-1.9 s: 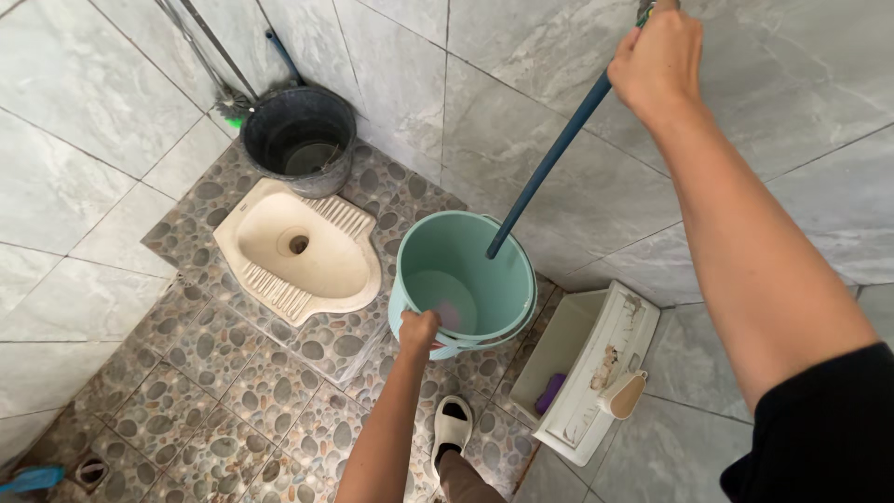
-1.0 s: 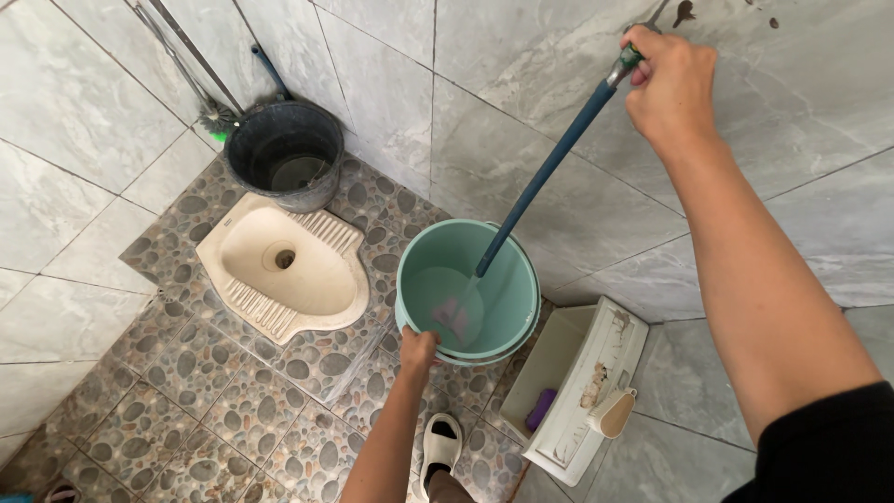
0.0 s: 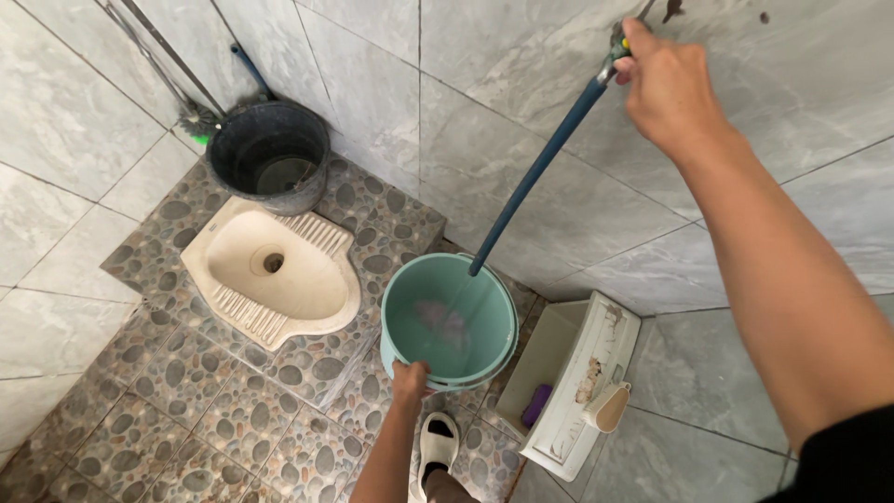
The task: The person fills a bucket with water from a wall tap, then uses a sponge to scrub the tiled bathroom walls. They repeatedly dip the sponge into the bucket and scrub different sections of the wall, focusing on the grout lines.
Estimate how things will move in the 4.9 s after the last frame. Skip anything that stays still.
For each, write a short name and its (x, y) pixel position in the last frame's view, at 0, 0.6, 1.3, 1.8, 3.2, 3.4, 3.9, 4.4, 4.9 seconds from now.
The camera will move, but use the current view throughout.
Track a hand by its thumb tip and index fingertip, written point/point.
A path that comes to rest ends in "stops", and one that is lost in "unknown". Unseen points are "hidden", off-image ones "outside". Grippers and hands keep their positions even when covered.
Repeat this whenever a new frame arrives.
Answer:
mint green plastic bucket: (448, 321) (449, 321) (452, 320) (545, 323) (651, 277) (645, 265) (646, 258) (643, 260) (639, 272)
green tap handle with yellow cap: (623, 43) (638, 20) stops
left hand: (426, 368)/(410, 362) (427, 365)/(409, 362) (434, 366)/(436, 373) (496, 368)/(485, 345) (561, 271)/(556, 258) (553, 265)/(552, 252) (555, 260)/(552, 257) (550, 268)/(549, 258) (547, 277)/(550, 272)
right hand: (635, 67)/(624, 33) (641, 61)/(655, 89) (643, 117)/(631, 169) (604, 369)/(619, 363) (664, 361)/(669, 355) (659, 353)/(679, 344) (667, 348)/(700, 342) (662, 357)/(710, 353) (653, 366)/(693, 358)

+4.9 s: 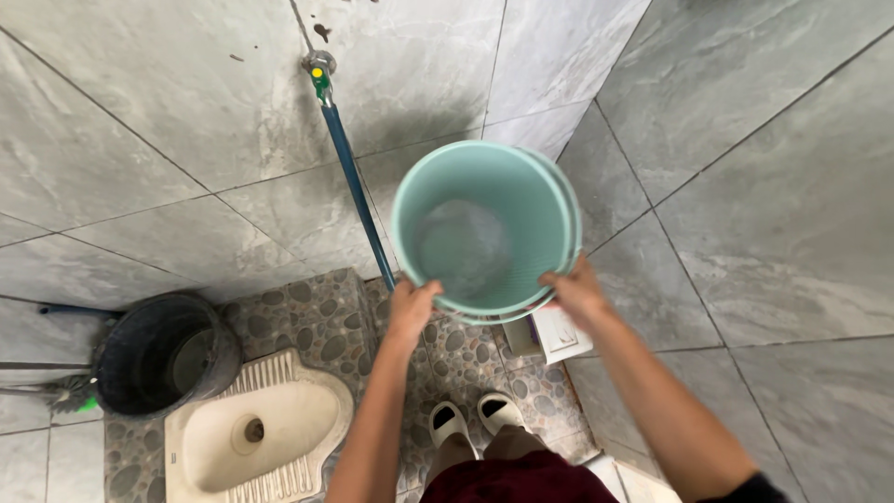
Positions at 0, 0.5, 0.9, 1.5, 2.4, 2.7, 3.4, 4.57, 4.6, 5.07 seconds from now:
mint green plastic bucket: (485, 231) (496, 240) (493, 252) (487, 285) (486, 285) (490, 273) (541, 269) (603, 246) (602, 244) (633, 212)
beige scrub brush: (548, 297) (548, 297) (548, 297) (548, 297) (561, 276) (559, 248) (510, 257) (559, 248) (561, 242) (893, 1)
left hand: (440, 287)/(440, 280) (447, 294)/(449, 292) (461, 297)/(462, 296) (459, 321)/(462, 321) (463, 323)/(456, 316) (470, 307)/(461, 302) (501, 300)/(476, 274) (535, 268)/(521, 243) (533, 264)/(523, 241) (539, 199)/(541, 202)
right hand: (544, 276)/(560, 246) (549, 275)/(564, 248) (569, 257)/(561, 263) (563, 298)/(575, 285) (554, 288)/(568, 278) (552, 262)/(570, 249) (524, 272)/(511, 252) (578, 267)/(562, 231) (581, 263)/(565, 228) outside

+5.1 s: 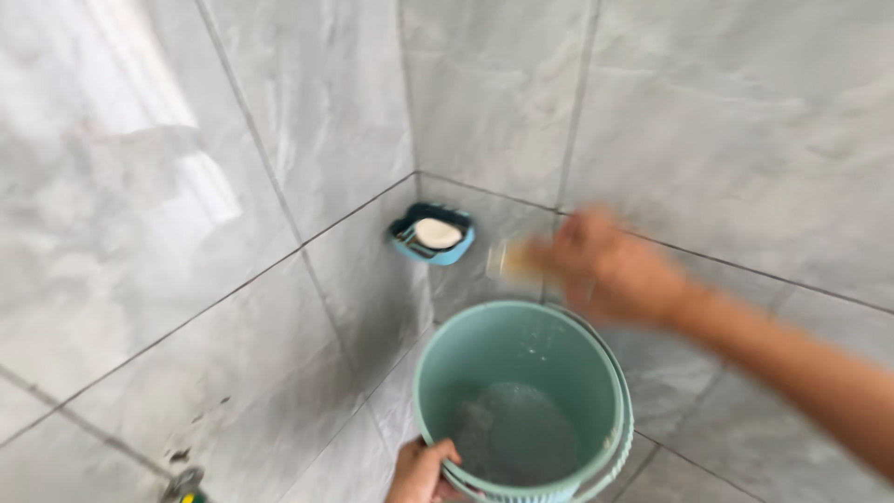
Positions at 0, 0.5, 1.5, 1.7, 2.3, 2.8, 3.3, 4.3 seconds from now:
mint green plastic bucket: (522, 402) (543, 384) (545, 401) (547, 407) (558, 445) (567, 463) (560, 429) (532, 419)
beige scrub brush: (531, 263) (621, 227) (828, 146) (752, 153) (523, 460) (523, 482) (550, 364) hidden
left hand: (451, 453)/(455, 448) (471, 396)/(473, 408) (484, 416)/(485, 424) (489, 420)/(489, 428) (488, 460)/(489, 455) (482, 473)/(485, 458) (482, 444)/(484, 442) (484, 439)/(479, 436)
right hand: (577, 282)/(532, 249) outside (844, 188)/(806, 167) (789, 200)/(741, 179) (550, 479)/(515, 452) outside/(516, 469) (590, 379)/(531, 360) (788, 80)/(779, 89)

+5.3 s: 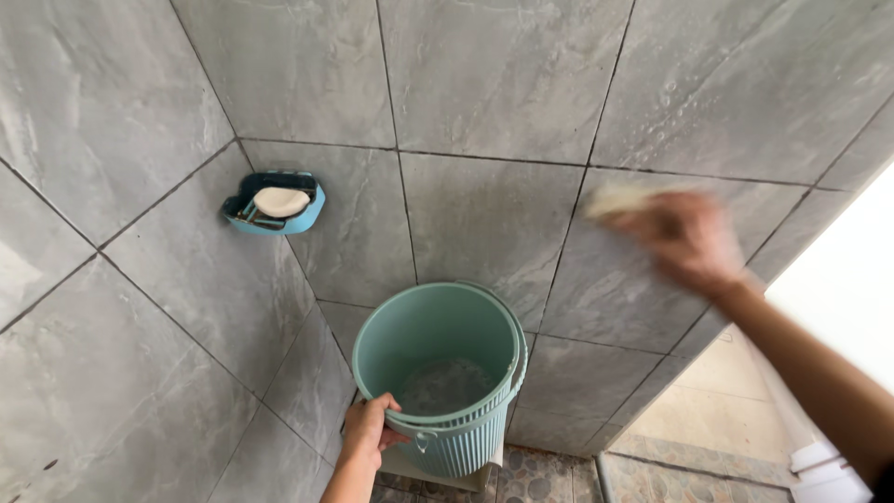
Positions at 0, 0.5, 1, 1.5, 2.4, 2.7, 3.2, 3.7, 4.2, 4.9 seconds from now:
mint green plastic bucket: (439, 372) (451, 367) (456, 375) (436, 387) (413, 395) (416, 379) (403, 391) (392, 397) (372, 391) (372, 391)
beige scrub brush: (631, 208) (641, 183) (592, 149) (537, 110) (429, 414) (427, 413) (410, 382) (408, 383) (406, 382) (400, 373)
left hand: (394, 399)/(395, 404) (404, 393)/(404, 394) (408, 396)/(409, 400) (392, 409)/(391, 410) (376, 440)/(360, 410) (388, 428)/(374, 408) (399, 444)/(379, 440) (373, 444)/(359, 450) (343, 419)/(333, 441) (366, 425)/(340, 446)
right hand: (630, 214)/(627, 212) (676, 196)/(668, 180) unknown

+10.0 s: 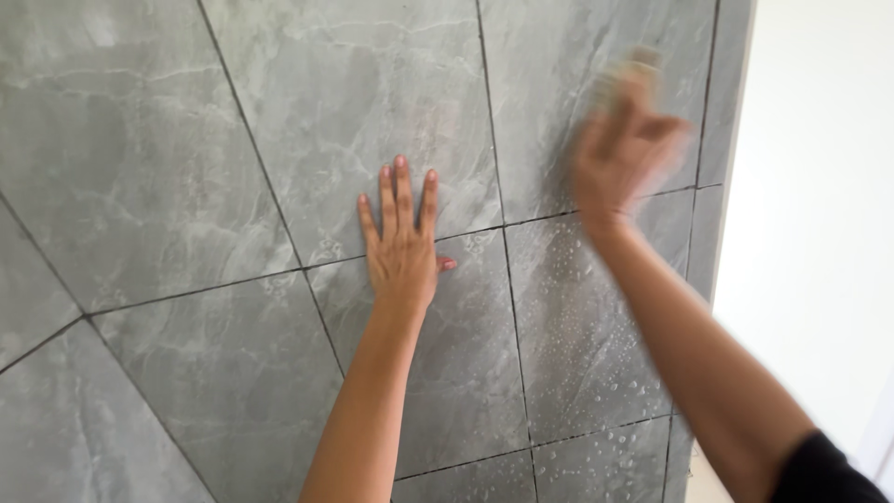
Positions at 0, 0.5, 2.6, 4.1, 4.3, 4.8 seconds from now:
beige scrub brush: (624, 96) (706, 45) hidden (626, 166) (730, 135) (695, 157)
left hand: (456, 264)/(423, 168) (468, 275)/(409, 166) (475, 275)/(417, 157) (475, 265)/(418, 146) (481, 269)/(425, 153) (474, 260)/(416, 149)
right hand: (592, 119)/(624, 77) (675, 53)/(716, 4) (546, 49)/(528, 26) (618, 183)/(632, 156) (720, 126)/(756, 115) (688, 156)/(719, 135)

